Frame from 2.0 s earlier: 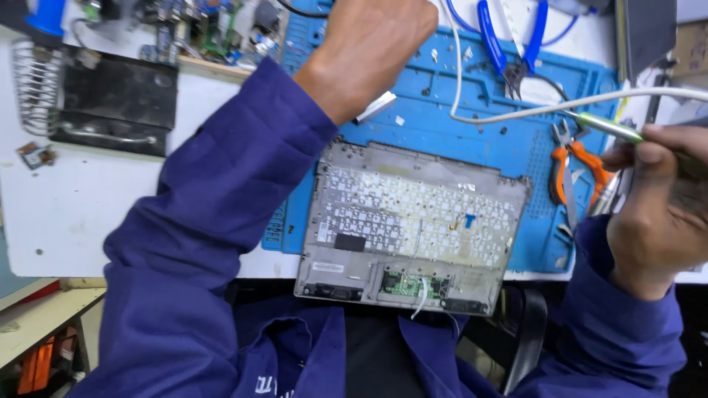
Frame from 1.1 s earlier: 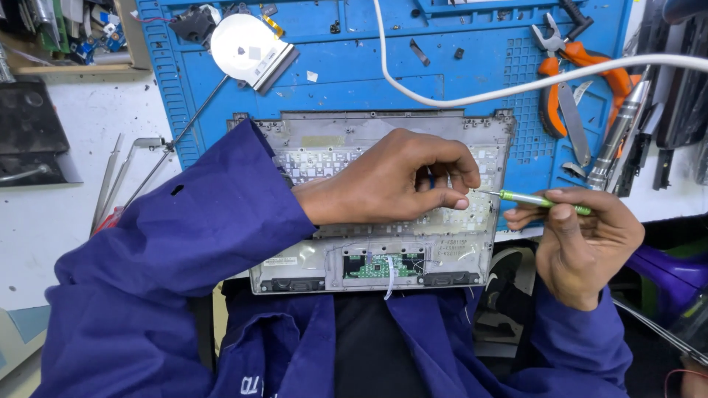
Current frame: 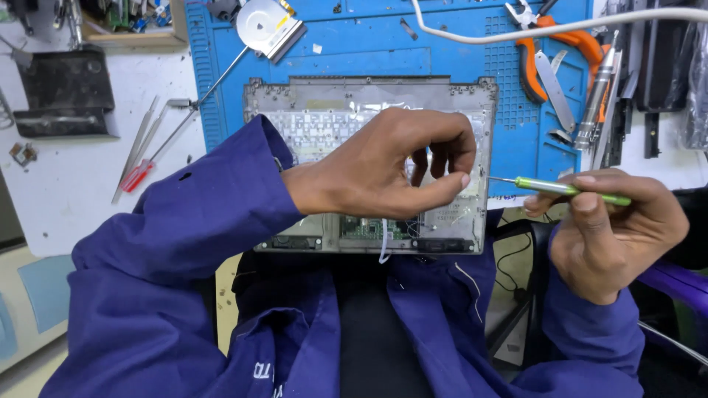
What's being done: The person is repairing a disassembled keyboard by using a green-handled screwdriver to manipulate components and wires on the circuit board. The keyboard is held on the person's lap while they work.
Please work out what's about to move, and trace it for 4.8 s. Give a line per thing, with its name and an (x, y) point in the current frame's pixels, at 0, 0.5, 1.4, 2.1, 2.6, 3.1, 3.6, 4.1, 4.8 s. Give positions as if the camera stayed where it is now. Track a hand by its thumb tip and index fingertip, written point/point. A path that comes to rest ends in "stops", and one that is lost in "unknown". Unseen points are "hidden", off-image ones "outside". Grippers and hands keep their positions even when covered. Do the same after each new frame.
green-handled screwdriver: (562, 190) (614, 251) (566, 263) (546, 272) (550, 277) (543, 288) (557, 284) (559, 273) (559, 275)
left hand: (461, 177)/(460, 180) outside/(524, 386) (454, 258)/(459, 248) (443, 251)/(447, 241) (446, 251)/(451, 243) (447, 250)/(446, 243) stops
right hand: (580, 195)/(581, 185) (626, 268)/(629, 249) (608, 286)/(553, 250) (560, 288)/(527, 255) (574, 295)/(539, 263) (545, 319)/(533, 273) (552, 322)/(538, 262) (551, 291)/(547, 252) (551, 297)/(546, 258)

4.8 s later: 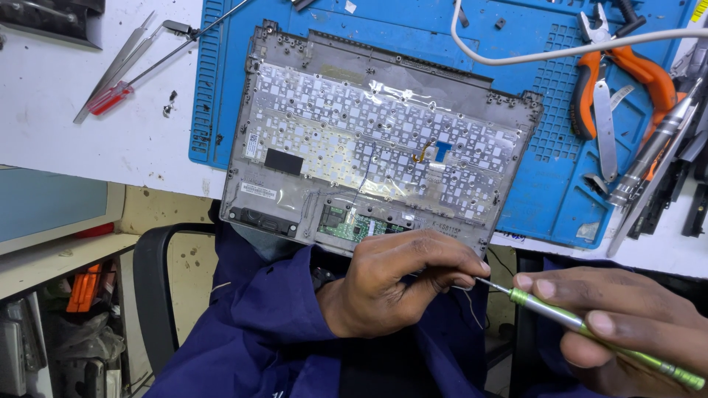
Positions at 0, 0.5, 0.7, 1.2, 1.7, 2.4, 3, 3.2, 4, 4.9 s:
green-handled screwdriver: (586, 328) (615, 328) (601, 329) (589, 329) (573, 330) (583, 328) (633, 228) (622, 207) (610, 190) (594, 191)
left hand: (473, 278)/(479, 267) (473, 272)/(478, 260) (476, 275)/(479, 263) (475, 272)/(477, 263) (468, 263)/(473, 262) (478, 271)/(479, 256) (515, 289)/(506, 209) (523, 293)/(517, 196) (492, 231)/(518, 184) (488, 237)/(517, 187)
right hand: (571, 347)/(579, 308) (607, 333)/(585, 283) (594, 343)/(598, 313) (572, 342)/(574, 313) (549, 339)/(554, 305) (553, 325)/(553, 290) (630, 223)/(638, 221) (623, 201)/(636, 194) (599, 180)/(623, 183) (585, 180)/(607, 186)

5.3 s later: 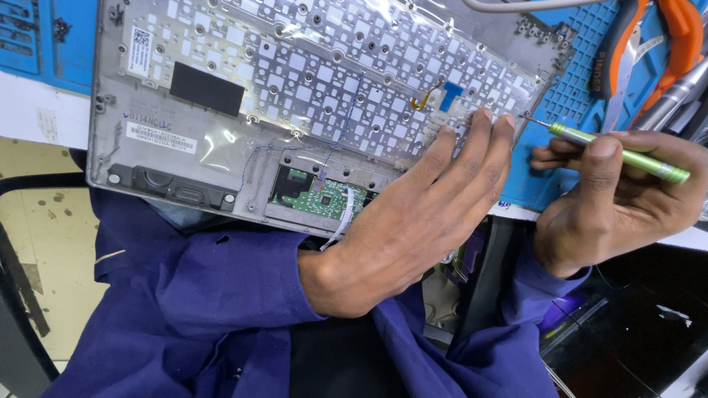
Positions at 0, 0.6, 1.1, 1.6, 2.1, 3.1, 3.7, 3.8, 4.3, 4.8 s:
green-handled screwdriver: (608, 149) (627, 204) (612, 203) (614, 199) (615, 199) (600, 202) (660, 173) (657, 170) (638, 140) (627, 128)
left hand: (469, 195)/(511, 140) (515, 174)/(504, 156) (498, 166)/(499, 156) (499, 160)/(498, 160) (503, 160)/(502, 158) (504, 156)/(508, 148) (466, 281)/(506, 134) (445, 285)/(509, 135) (448, 188)/(508, 129) (443, 197)/(509, 133)
right hand: (606, 136)/(621, 142) (632, 200)/(638, 192) (609, 212)/(617, 192) (613, 203)/(611, 185) (615, 203)/(620, 184) (595, 202)/(597, 184) (648, 167)/(664, 165) (648, 163)/(658, 163) (629, 129)/(647, 125) (625, 111)/(635, 117)

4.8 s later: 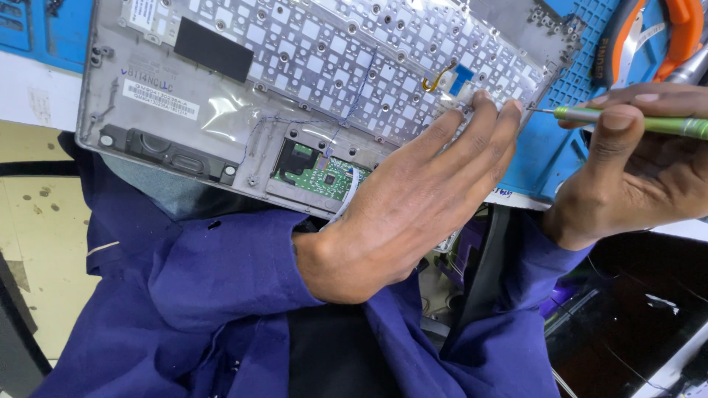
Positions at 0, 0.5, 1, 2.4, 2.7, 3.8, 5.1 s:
green-handled screwdriver: (631, 121) (627, 121) (615, 122) (617, 124) (611, 126) (677, 164) outside
left hand: (446, 187)/(515, 124) (443, 192)/(516, 125) (439, 193)/(519, 123) (444, 192)/(522, 126) (444, 198)/(522, 129) (444, 149)/outside (240, 84)/(220, 62)
right hand: (631, 103)/(637, 111) (608, 91)/(632, 109) (617, 115)/(706, 73) (631, 118)/outside (613, 126)/(691, 89) (694, 166)/outside unknown

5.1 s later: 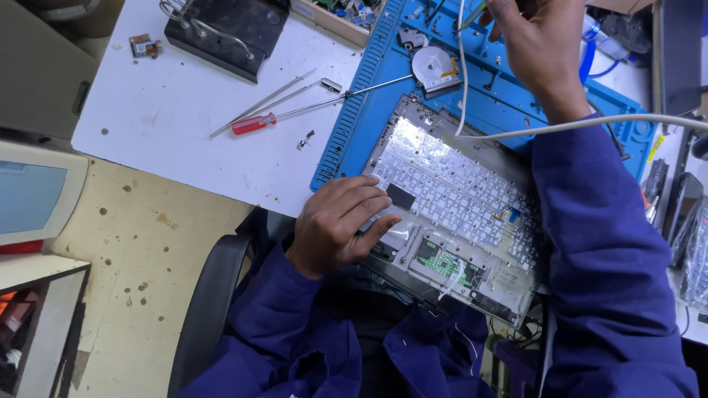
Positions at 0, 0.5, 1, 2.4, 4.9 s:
green-handled screwdriver: (473, 17) hidden hidden (579, 303) (542, 167)
left hand: (400, 214)/(389, 205) (399, 215)/(391, 204) (399, 218)/(391, 208) (515, 317)/(517, 300) (357, 341)/(344, 337)

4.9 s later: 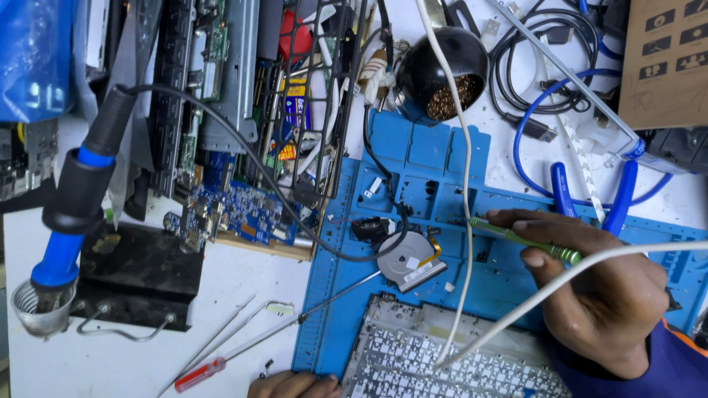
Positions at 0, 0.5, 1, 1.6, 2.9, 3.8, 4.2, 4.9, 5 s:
green-handled screwdriver: (522, 239) (699, 287) (698, 336) outside outside outside outside outside outside
left hand: (346, 391)/(333, 387) (349, 285)/(352, 286) (425, 332)/(419, 337) outside/(441, 19) outside outside outside outside outside
right hand: (526, 250)/(526, 230) outside/(671, 277) outside outside outside outside outside outside outside

